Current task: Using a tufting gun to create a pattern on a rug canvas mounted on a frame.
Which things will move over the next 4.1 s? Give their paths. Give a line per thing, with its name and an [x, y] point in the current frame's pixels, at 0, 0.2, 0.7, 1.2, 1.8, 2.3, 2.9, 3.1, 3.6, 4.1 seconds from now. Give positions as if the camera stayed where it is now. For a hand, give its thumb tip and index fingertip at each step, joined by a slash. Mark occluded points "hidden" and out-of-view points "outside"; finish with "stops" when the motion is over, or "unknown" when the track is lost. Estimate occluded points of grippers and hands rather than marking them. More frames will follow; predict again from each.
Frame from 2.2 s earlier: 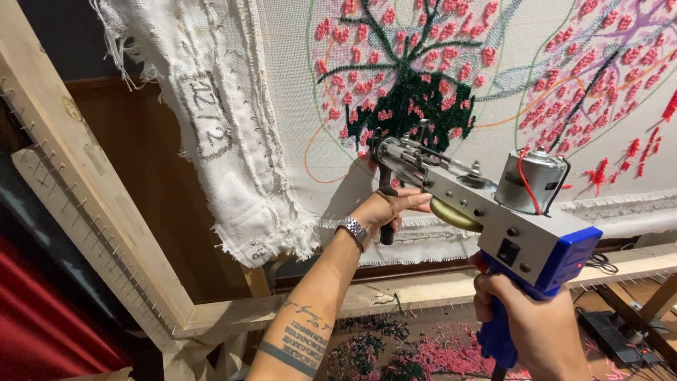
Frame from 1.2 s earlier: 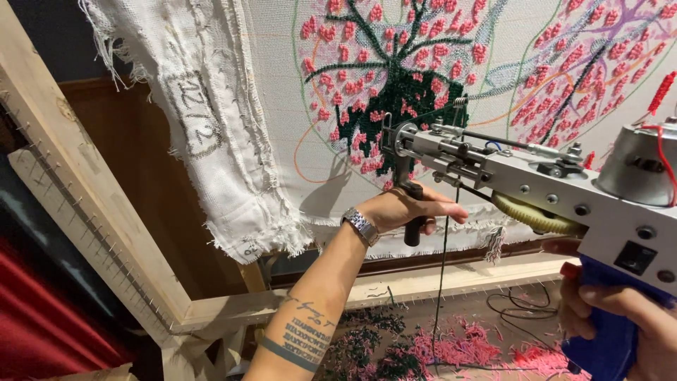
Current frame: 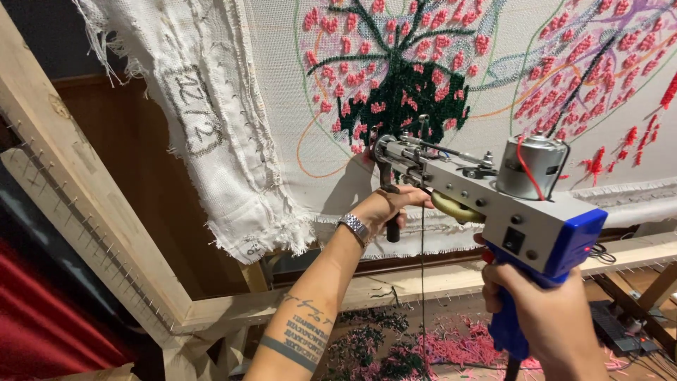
silver and blue tufting gun: [495, 206] [493, 204] [486, 206] [532, 203] [585, 206] [558, 205] [540, 203] [526, 203] [496, 202] [491, 201]
left hand: [427, 194]/[431, 204] [425, 192]/[429, 197] [417, 188]/[422, 190] [432, 196]/[443, 186] [464, 198]/[458, 192] [453, 214]/[459, 220] [442, 219]/[444, 222] [439, 216]/[442, 219] [428, 196]/[434, 199] [423, 190]/[429, 193]
right hand: [491, 267]/[490, 259] [491, 264]/[483, 254] [482, 268]/[477, 257] [536, 273]/[524, 250] [598, 290]/[567, 248] [570, 281]/[561, 261] [549, 276]/[531, 250] [535, 270]/[522, 251] [495, 264]/[488, 250] [490, 264]/[479, 251]

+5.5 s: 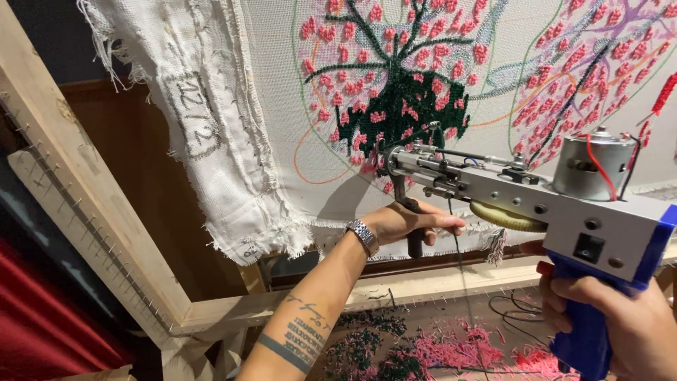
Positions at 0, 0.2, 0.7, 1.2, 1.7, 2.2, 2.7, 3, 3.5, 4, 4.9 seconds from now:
silver and blue tufting gun: [551, 210] [545, 207] [539, 207] [528, 206] [495, 210] [487, 207] [513, 203] [557, 208] [571, 209] [547, 206] [484, 202]
left hand: [452, 220]/[463, 225] [450, 214]/[458, 222] [449, 210]/[461, 215] [444, 217]/[447, 223] [436, 209]/[427, 218] [420, 193]/[425, 197] [433, 193]/[441, 193] [449, 206]/[466, 198] [448, 206]/[470, 213] [446, 214]/[455, 225] [422, 193]/[426, 202]
right hand: [566, 283]/[543, 253] [557, 283]/[546, 263] [548, 279]/[536, 254] [537, 275]/[528, 256] [495, 271]/[494, 246] [483, 268]/[482, 253] [514, 271]/[510, 249] [565, 293]/[551, 262] [585, 293]/[560, 258] [559, 282]/[534, 245] [484, 265]/[480, 257]

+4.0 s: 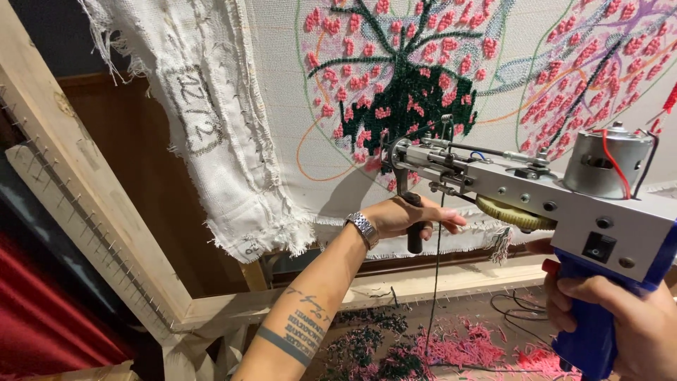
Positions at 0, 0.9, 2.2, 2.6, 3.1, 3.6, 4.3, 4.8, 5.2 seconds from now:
silver and blue tufting gun: [560, 206] [493, 202] [492, 209] [495, 210] [498, 208] [542, 201] [614, 201] [655, 186] [672, 182]
left hand: [453, 213]/[462, 224] [429, 191]/[432, 200] [416, 190]/[417, 200] [418, 189]/[420, 199] [416, 186]/[419, 193] [440, 192]/[445, 192] [459, 198]/[470, 188] [373, 146]/[374, 136] [358, 139]/[358, 137]
right hand: [572, 285]/[545, 247] [493, 267]/[489, 257] [485, 274]/[479, 264] [487, 275]/[478, 264] [487, 274]/[476, 261] [545, 278]/[526, 261] [629, 293]/[579, 262] [658, 294]/[607, 254] [668, 290]/[618, 257]

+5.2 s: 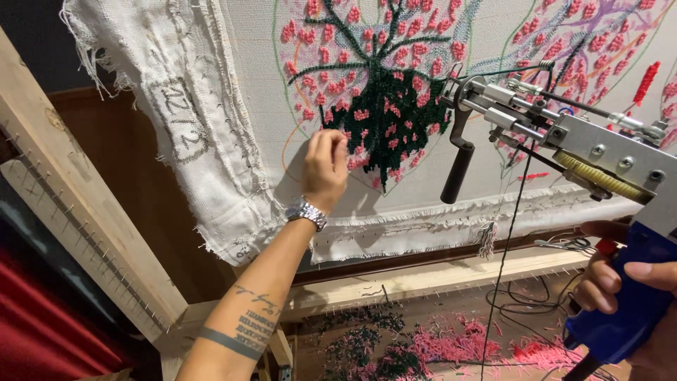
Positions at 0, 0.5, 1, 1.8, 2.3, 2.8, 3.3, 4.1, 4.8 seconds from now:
silver and blue tufting gun: [637, 169] [632, 171] [623, 174] [609, 175] [614, 177] [601, 192] [530, 239] [567, 228] [643, 243]
left hand: [342, 141]/[342, 138] [360, 147]/[358, 139] [349, 144]/[350, 144] [352, 160]/[349, 161] [343, 230]/[351, 225] [399, 227]/[391, 221] [401, 239]/[410, 242] [420, 240]/[424, 250] [476, 234]/[489, 249]
right hand: [637, 272]/[593, 243] [636, 276]/[590, 242] [626, 277]/[580, 246] [621, 274]/[568, 249] [620, 275]/[572, 244] [619, 284]/[574, 254] [570, 305]/[528, 274] [594, 297]/[546, 266] [668, 310]/[611, 283]

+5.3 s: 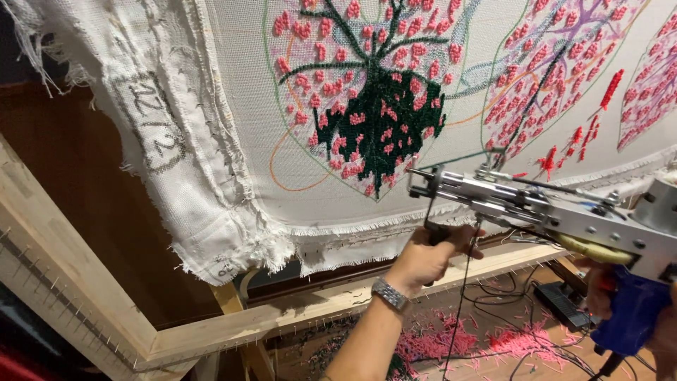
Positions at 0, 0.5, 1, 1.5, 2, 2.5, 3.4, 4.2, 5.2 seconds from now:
silver and blue tufting gun: [624, 233] [512, 141] [486, 114] [499, 115] [501, 120] [490, 110] [491, 110] [487, 106] [471, 101]
left hand: [471, 232]/[482, 235] [364, 205]/[381, 203] [343, 195]/[363, 190] [345, 192]/[366, 190] [345, 195]/[365, 192] [340, 193]/[360, 189] [337, 194]/[358, 190] [333, 192]/[352, 187] [322, 190]/[341, 184]
right hand: outside/[628, 256] [486, 194]/[460, 194] [398, 179]/[403, 167] [402, 173]/[406, 174] [401, 183]/[405, 176] [423, 170]/[425, 172] [422, 162]/[424, 163] [411, 187]/[413, 185] [415, 166]/[418, 170]

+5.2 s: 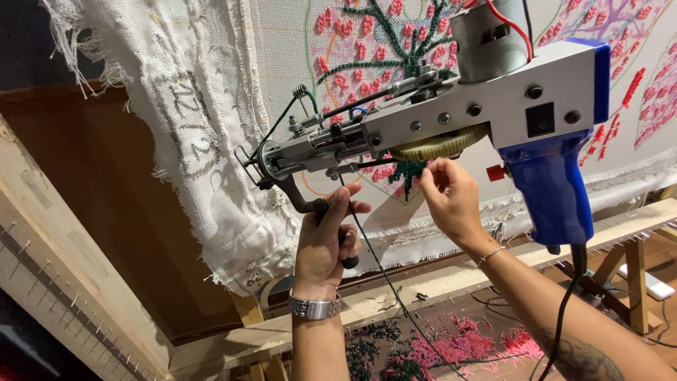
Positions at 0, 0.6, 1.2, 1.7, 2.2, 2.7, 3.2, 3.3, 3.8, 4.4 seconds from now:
silver and blue tufting gun: [484, 110] [493, 133] [545, 185] [554, 186] [553, 192] [548, 174] [538, 170] [532, 168] [477, 180] [481, 176]
left hand: [340, 195]/[356, 189] [348, 198]/[363, 192] [409, 207]/[421, 206] [420, 206]/[431, 213] [409, 197]/[414, 197] [394, 177]/[400, 200] [390, 177]/[400, 197] [388, 176]/[396, 196] [368, 170]/[377, 195] [365, 167]/[374, 187]
right hand: [423, 172]/[426, 176] [582, 173]/[518, 185] [565, 221]/[529, 228] [573, 216]/[535, 227] [558, 235]/[535, 238] [556, 222]/[533, 225] [545, 216]/[525, 223] [537, 215]/[519, 222] [472, 229]/[476, 235] [479, 230]/[467, 233]

